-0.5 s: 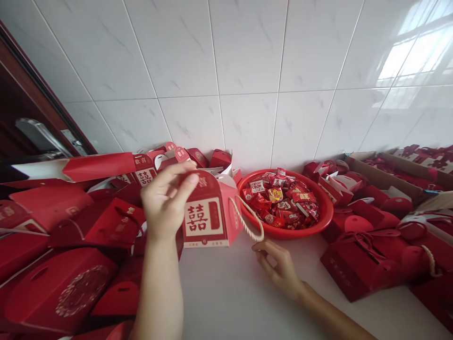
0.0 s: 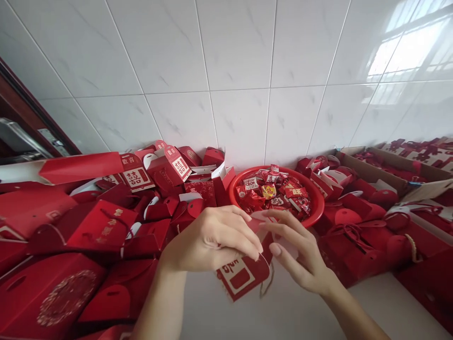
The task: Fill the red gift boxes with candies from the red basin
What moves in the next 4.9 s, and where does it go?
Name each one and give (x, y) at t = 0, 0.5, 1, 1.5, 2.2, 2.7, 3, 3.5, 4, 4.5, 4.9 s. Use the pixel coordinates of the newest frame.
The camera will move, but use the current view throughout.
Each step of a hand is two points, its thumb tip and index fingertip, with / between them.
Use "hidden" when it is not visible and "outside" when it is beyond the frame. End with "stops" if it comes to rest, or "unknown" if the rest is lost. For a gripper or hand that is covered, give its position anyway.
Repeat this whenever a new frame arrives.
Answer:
red gift box with rope handles: (242, 264) (242, 271) (246, 264) (247, 255) stops
left hand: (258, 247)/(261, 268) (255, 244)/(264, 266) (251, 253)/(253, 270) (232, 256)/(247, 230) (232, 276)/(245, 227) (233, 276)/(246, 231) (240, 265)/(249, 230) (249, 236)/(257, 225) (248, 196)/(251, 185) (252, 181)/(253, 183) (256, 185)/(254, 181)
right hand: (272, 244)/(259, 228) (265, 262)/(255, 253) (267, 272)/(266, 264) (272, 262)/(273, 264) (274, 266)/(275, 265) (272, 260)/(272, 259) (275, 251)/(277, 256) (273, 203)/(271, 197) (261, 200)/(257, 182) (256, 193)/(256, 186) (267, 192)/(263, 188)

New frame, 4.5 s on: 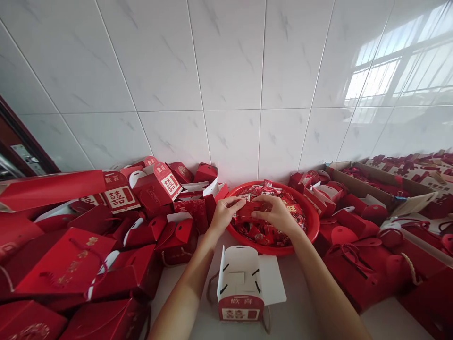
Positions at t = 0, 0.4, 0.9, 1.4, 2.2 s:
white and red candy packet: (243, 199) (243, 199) (239, 197) (244, 194) (245, 190)
gold and red wrapped candy: hidden (256, 203) (253, 198) (275, 185) (277, 184)
left hand: (246, 199)/(247, 201) (250, 203)/(249, 198) (246, 205)/(244, 194) (248, 220)/(257, 208) (259, 203)/(258, 198)
right hand: (250, 212)/(250, 204) (262, 211)/(258, 206) (260, 200)/(261, 193) (279, 190)/(286, 189) (282, 190)/(286, 184)

